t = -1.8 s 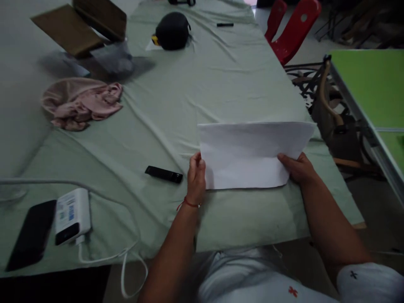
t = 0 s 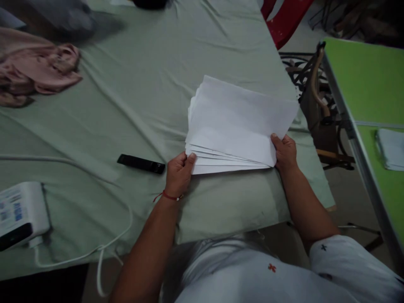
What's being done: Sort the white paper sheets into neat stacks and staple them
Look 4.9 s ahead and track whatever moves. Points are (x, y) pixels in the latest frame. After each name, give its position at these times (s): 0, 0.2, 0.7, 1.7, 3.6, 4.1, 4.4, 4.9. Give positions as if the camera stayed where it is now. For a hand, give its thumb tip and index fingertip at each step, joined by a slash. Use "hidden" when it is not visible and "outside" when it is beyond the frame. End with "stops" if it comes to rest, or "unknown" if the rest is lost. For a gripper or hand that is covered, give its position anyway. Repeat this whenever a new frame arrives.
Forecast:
stack of white paper sheets: (237, 128) (236, 128) (233, 141) (231, 142) (224, 143) (230, 153) (227, 158) (226, 157)
left hand: (196, 153)/(198, 158) (192, 151)/(192, 165) (188, 150)/(189, 156) (191, 150)/(188, 160) (194, 161)/(188, 154) (199, 157)/(200, 151) (195, 156)/(200, 150) (194, 154)/(204, 151)
right hand: (272, 134)/(269, 133) (272, 134)/(269, 132) (270, 136)/(267, 134) (271, 134)/(267, 132) (271, 151)/(269, 148) (263, 142)/(261, 141) (263, 142)/(266, 134) (210, 190)/(209, 183)

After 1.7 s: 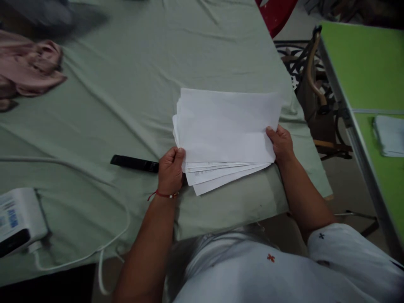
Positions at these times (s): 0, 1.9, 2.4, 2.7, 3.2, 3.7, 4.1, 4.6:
stack of white paper sheets: (226, 137) (218, 138) (225, 149) (223, 153) (222, 153) (219, 151) (222, 149) (217, 153)
left hand: (185, 147)/(183, 157) (189, 158)/(183, 152) (194, 154)/(196, 147) (191, 153)/(195, 147) (189, 151)/(199, 148) (189, 152)/(198, 147) (189, 150)/(198, 146) (190, 156)/(192, 144)
right hand: (267, 127)/(263, 125) (267, 144)/(265, 141) (259, 135)/(257, 134) (259, 135)/(261, 126) (206, 186)/(205, 180) (211, 178)/(204, 179) (215, 180)/(209, 182) (210, 187)/(206, 175)

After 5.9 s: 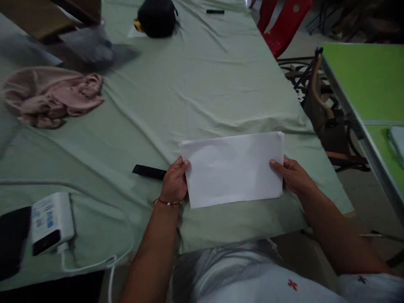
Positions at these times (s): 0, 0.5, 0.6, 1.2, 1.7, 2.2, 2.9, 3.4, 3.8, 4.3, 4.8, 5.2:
stack of white paper sheets: (234, 169) (234, 186) (236, 185) (230, 151) (220, 143) (223, 134) (213, 128) (212, 140) (215, 143) (216, 145) (217, 145) (213, 143)
left hand: (192, 160)/(194, 153) (194, 170)/(193, 162) (193, 168)/(191, 161) (195, 159)/(195, 159) (187, 157)/(188, 158) (201, 162)/(195, 165) (200, 164)/(190, 154) (202, 166)/(193, 163) (205, 171)/(196, 168) (205, 169)/(194, 169) (206, 172)/(195, 171) (204, 167)/(193, 164)
right hand: (269, 161)/(266, 166) (265, 168)/(260, 166) (267, 166)/(262, 163) (272, 144)/(265, 138) (259, 145)/(259, 155) (263, 142)/(260, 150) (257, 148)/(263, 157) (245, 158)/(250, 140) (238, 169)/(243, 164) (236, 175)/(247, 171) (236, 172)/(246, 170) (240, 165)/(236, 161)

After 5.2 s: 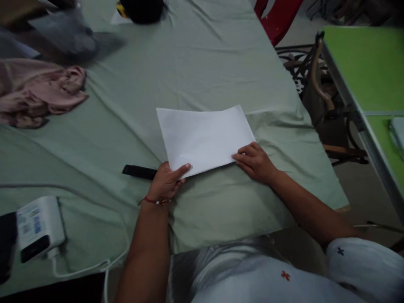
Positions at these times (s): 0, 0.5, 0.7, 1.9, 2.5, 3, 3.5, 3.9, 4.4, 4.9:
stack of white paper sheets: (206, 141) (207, 142) (207, 141) (229, 148) (220, 148) (213, 146) (212, 145) (212, 146) (213, 146) (228, 141)
left hand: (196, 166)/(186, 163) (196, 167)/(184, 166) (195, 166)/(184, 166) (198, 173)/(193, 172) (193, 161)/(194, 162) (197, 164)/(191, 161) unknown
right hand: (236, 163)/(231, 159) (235, 162)/(234, 166) (234, 164)/(234, 167) (257, 143)/(254, 146) (257, 140)/(261, 143) (258, 140)/(265, 144) (256, 140)/(263, 144) (256, 140)/(260, 141) (259, 141)/(259, 136) (258, 145)/(258, 144)

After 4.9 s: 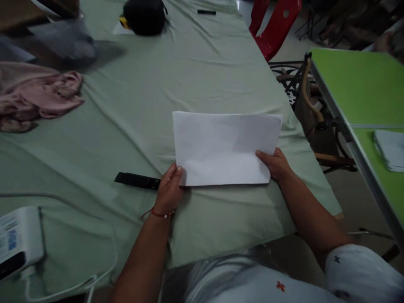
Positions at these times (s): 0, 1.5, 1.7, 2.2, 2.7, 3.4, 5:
stack of white paper sheets: (225, 149) (225, 162) (226, 190) (227, 195) (226, 203) (223, 204) (213, 163)
left hand: (184, 165)/(187, 164) (183, 185)/(176, 168) (166, 178)/(156, 166) (207, 164)/(208, 156) (202, 169)/(203, 175) (206, 170)/(205, 176) (185, 170)/(185, 169)
right hand: (255, 153)/(255, 152) (258, 154)/(256, 157) (254, 166)/(254, 171) (253, 164)/(256, 174) (252, 160)/(248, 167) (239, 151)/(231, 145) (253, 149)/(253, 155)

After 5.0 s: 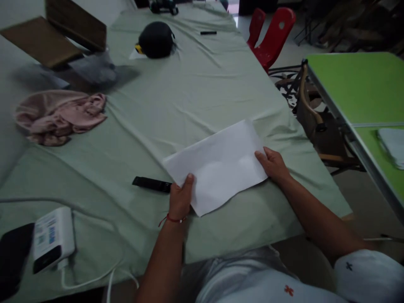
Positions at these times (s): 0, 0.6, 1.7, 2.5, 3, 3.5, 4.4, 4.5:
stack of white paper sheets: (218, 167) (229, 175) (233, 158) (234, 156) stops
left hand: (194, 173)/(194, 173) (191, 178)/(192, 175) (192, 176)/(197, 184) (210, 190)/(187, 161) (213, 193)/(203, 173) (208, 188)/(198, 171) (198, 175)/(186, 175) (195, 173)/(189, 174)
right hand: (256, 152)/(256, 158) (257, 169)/(258, 171) (264, 158)/(265, 164) (262, 152)/(264, 157) (263, 152)/(264, 156) (263, 153)/(264, 156) (263, 155)/(264, 160) (263, 155)/(264, 160)

